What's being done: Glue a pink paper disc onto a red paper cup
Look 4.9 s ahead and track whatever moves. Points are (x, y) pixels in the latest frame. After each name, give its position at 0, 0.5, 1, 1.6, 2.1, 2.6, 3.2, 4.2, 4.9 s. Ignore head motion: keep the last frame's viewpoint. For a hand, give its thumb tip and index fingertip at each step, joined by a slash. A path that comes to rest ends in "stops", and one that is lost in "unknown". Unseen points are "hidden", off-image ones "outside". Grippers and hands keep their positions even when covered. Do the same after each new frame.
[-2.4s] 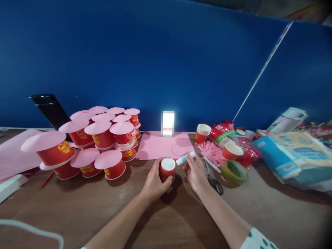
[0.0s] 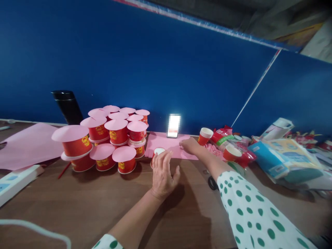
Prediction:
white glue stick: hidden hidden hidden hidden hidden hidden (200, 188) (205, 170) (196, 168)
pink paper disc: (185, 144) (185, 144) (185, 144) (185, 144) (187, 147) (190, 154) (187, 182) stops
left hand: (176, 167)/(173, 152) (175, 168)/(174, 152) (177, 169)/(176, 154) (178, 171)/(180, 156) (179, 171)/(180, 156) (179, 172)/(181, 157) (178, 174)/(185, 171) (185, 184)/(186, 183) (180, 185)/(186, 193)
right hand: (181, 148)/(181, 146) (179, 143)/(180, 140) (184, 154)/(182, 148) (183, 149)/(183, 146) (183, 150)/(182, 147) (184, 148)/(184, 147) (200, 185)/(193, 188) (211, 155)/(203, 165) (201, 157)/(196, 164)

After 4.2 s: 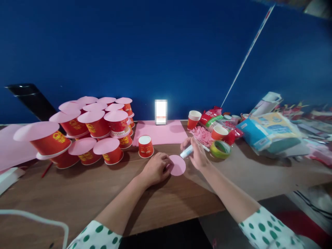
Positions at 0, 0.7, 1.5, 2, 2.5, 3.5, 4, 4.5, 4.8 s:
white glue stick: (187, 151) (182, 151) (186, 148) (181, 146) (181, 157) (180, 157) (178, 162) (181, 159) (178, 161)
pink paper disc: (176, 165) (176, 165) (176, 165) (175, 160) stops
left hand: (171, 167)/(173, 166) (168, 169)/(173, 174) (164, 162)/(170, 163) (166, 162)/(170, 162) (169, 161)/(170, 160) (171, 164)/(170, 162) stops
right hand: (192, 137)/(186, 147) (186, 140)/(182, 147) (188, 141)/(186, 144) (179, 146)/(181, 148) (177, 158)/(178, 159) (177, 157)/(178, 160) (174, 165)/(177, 166) (179, 162)/(180, 160) (175, 164)/(175, 162)

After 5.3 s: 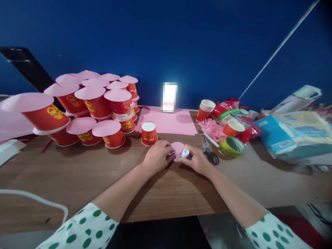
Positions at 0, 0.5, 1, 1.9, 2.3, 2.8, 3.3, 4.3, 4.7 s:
right hand: (178, 159)/(184, 159) (181, 159)/(179, 158) (182, 155)/(181, 155) (179, 159)/(179, 158) (182, 153)/(185, 153) (180, 156)/(180, 157) (182, 153)/(181, 153) (183, 156)/(182, 154) (180, 158)/(180, 156)

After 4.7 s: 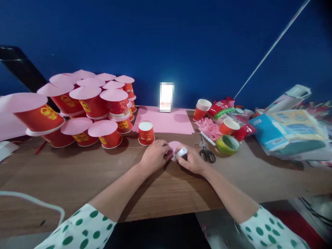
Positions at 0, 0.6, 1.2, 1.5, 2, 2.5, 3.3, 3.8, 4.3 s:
white glue stick: (181, 153) (180, 153) (191, 147) (181, 150) (179, 150) (178, 153) (200, 133) (200, 132) (203, 134)
left hand: (171, 153)/(172, 152) (172, 154)/(172, 152) (172, 154)/(171, 152) (171, 153)/(172, 152) (171, 153)/(172, 152) (171, 152)/(172, 152) (171, 154)/(173, 150) (171, 154)/(172, 150) (168, 152)/(172, 143)
right hand: (177, 157)/(177, 155) (176, 158)/(177, 157) (186, 153)/(186, 150) (178, 154)/(177, 153) (175, 155)/(175, 153) (174, 158)/(174, 158) (198, 134)/(198, 128) (201, 133)/(202, 131) (180, 148)/(181, 146)

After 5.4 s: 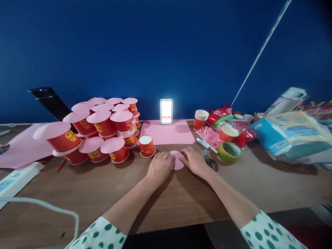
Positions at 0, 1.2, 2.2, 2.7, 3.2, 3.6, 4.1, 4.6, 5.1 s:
pink paper disc: (176, 160) (183, 143) (178, 145) (178, 143) (179, 144) (178, 144) stops
left hand: (171, 162)/(174, 156) (177, 145)/(175, 143) (178, 149)/(174, 150) (179, 150)/(177, 150) (180, 149)/(178, 150) (180, 149)/(178, 150) (182, 151)/(180, 149) (182, 151)/(178, 147) (180, 149)/(174, 143)
right hand: (180, 158)/(181, 153) (186, 144)/(187, 145) (182, 150)/(182, 149) (183, 150)/(182, 147) (182, 149)/(181, 145) (182, 149)/(181, 145) (182, 149)/(180, 145) (185, 145)/(183, 148) (179, 154)/(181, 146)

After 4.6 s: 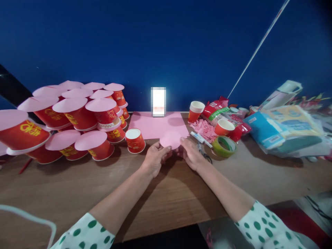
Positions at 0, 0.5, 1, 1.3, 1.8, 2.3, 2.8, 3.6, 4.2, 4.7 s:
pink paper disc: (171, 140) (169, 140) (172, 139) (170, 139) (170, 138) (169, 139) (169, 141) (171, 147) (172, 149) (172, 151)
left hand: (175, 146)/(170, 142) (173, 145)/(166, 138) (174, 146)/(167, 139) (174, 146)/(167, 139) (174, 147)/(166, 139) (174, 148)/(167, 140) (174, 148)/(168, 141) (167, 142)/(162, 137) (169, 144)/(168, 141) (172, 149)/(166, 148)
right hand: (178, 139)/(176, 143) (172, 150)/(174, 140) (173, 147)/(175, 138) (173, 148)/(173, 139) (172, 148)/(173, 139) (172, 149)/(173, 141) (172, 150)/(173, 141) (177, 149)/(175, 144) (179, 144)/(180, 136) (177, 147)/(177, 138)

